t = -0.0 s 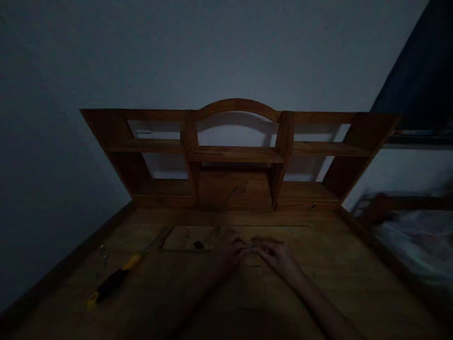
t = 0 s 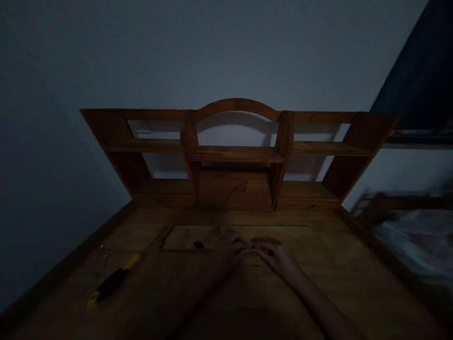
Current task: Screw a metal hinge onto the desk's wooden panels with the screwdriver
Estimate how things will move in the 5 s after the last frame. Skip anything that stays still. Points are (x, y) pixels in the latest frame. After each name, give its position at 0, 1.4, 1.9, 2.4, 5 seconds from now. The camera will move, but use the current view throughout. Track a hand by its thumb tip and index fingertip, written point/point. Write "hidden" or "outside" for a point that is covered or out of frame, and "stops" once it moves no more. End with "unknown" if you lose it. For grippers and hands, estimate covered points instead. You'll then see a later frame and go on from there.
left hand: (247, 250)/(249, 248) (246, 251)/(247, 251) (245, 252)/(248, 251) (245, 251)/(248, 250) (133, 226)/(130, 233)
right hand: (256, 251)/(252, 243) (261, 251)/(260, 253) (262, 253)/(261, 250) (261, 252)/(256, 247) (259, 254)/(253, 248)

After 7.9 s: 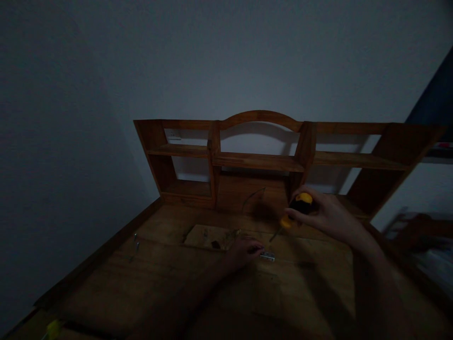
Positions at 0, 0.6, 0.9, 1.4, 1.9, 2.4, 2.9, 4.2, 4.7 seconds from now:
yellow and black screwdriver: (290, 217) (280, 221) (279, 221) (276, 221) (271, 221) stops
right hand: (289, 211)/(296, 203) (277, 214)/(284, 208) (277, 216)/(282, 208) (274, 213)/(278, 203) (264, 213)/(271, 203) (269, 216)/(260, 197) stops

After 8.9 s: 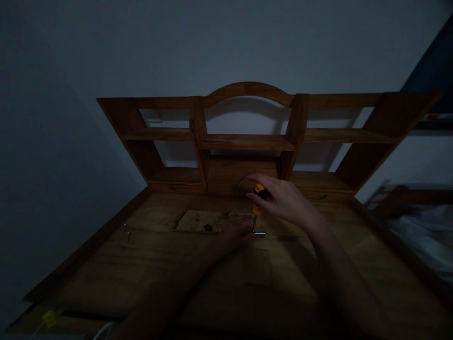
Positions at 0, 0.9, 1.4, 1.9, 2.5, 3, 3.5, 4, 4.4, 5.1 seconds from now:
left hand: (255, 235)/(258, 225) (256, 236)/(257, 227) (256, 235)/(257, 227) (255, 236)/(257, 225) (253, 235)/(258, 226) (253, 234)/(256, 222) (252, 234)/(255, 215) stops
right hand: (253, 196)/(247, 178) (256, 199)/(244, 178) (257, 198)/(248, 179) (255, 197)/(251, 187) (260, 195)/(251, 180) (259, 196)/(250, 178) (262, 197)/(251, 179) (256, 196)/(252, 183) (258, 198)/(250, 178) (255, 199)/(257, 182)

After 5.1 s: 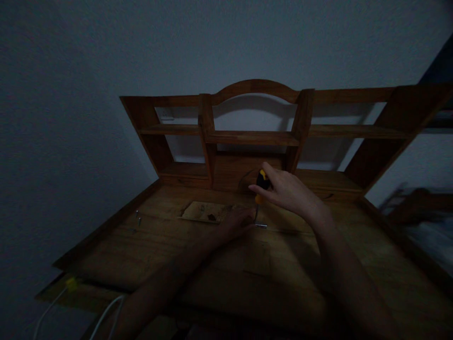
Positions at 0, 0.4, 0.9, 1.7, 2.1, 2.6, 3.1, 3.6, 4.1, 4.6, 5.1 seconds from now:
left hand: (255, 227)/(257, 210) (256, 226)/(257, 217) (256, 226)/(257, 222) stops
right hand: (256, 187)/(259, 172) (257, 187)/(259, 176) (257, 184)/(261, 177) (256, 182)/(254, 173) (257, 186)/(250, 168) (258, 186)/(249, 166) (258, 183)/(249, 168) (259, 185)/(251, 164) (257, 185)/(249, 165) (256, 184)/(251, 167) (255, 185)/(249, 172)

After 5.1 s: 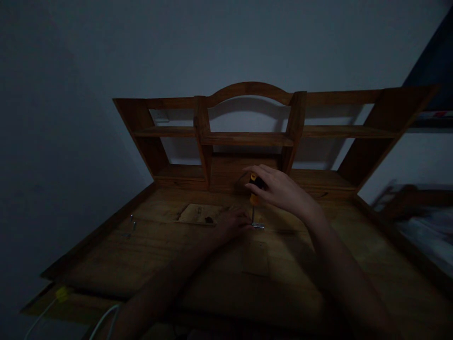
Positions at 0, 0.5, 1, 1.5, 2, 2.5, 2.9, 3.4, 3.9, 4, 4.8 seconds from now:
right hand: (251, 185)/(245, 173) (250, 185)/(247, 169) (251, 184)/(249, 170) (255, 187)/(246, 168) (252, 186)/(248, 172) (250, 185)/(254, 177) (249, 184)/(250, 177) stops

